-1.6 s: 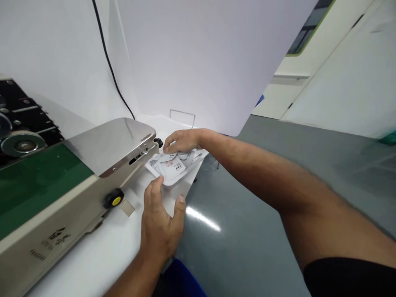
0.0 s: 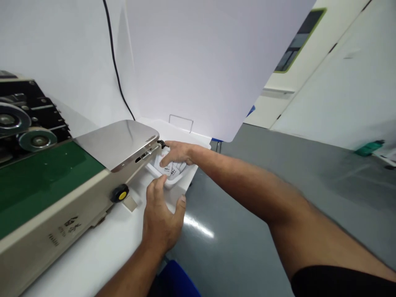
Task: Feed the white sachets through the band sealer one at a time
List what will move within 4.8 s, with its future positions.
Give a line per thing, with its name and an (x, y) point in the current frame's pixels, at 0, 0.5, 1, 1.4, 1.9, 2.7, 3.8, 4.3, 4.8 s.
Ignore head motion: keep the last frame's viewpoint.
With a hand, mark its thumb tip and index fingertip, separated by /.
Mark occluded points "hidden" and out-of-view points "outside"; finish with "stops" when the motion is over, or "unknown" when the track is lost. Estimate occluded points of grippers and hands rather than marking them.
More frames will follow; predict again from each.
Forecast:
stack of white sachets: (171, 169) (172, 167) (171, 165) (210, 127) hidden hidden outside outside hidden
single white sachet: hidden hidden hidden hidden hidden hidden hidden (53, 141) (19, 125)
right hand: (161, 165)/(160, 150) (159, 158)/(161, 158) (158, 155)/(161, 153) (206, 129)/(211, 112) unknown

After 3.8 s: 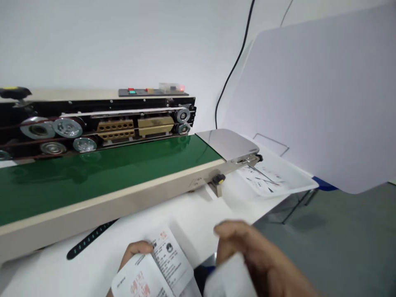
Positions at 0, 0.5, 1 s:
single white sachet: (230, 279) (218, 143) (186, 127)
right hand: outside/(216, 239) (220, 143)/(226, 135) (185, 125)/(188, 121)

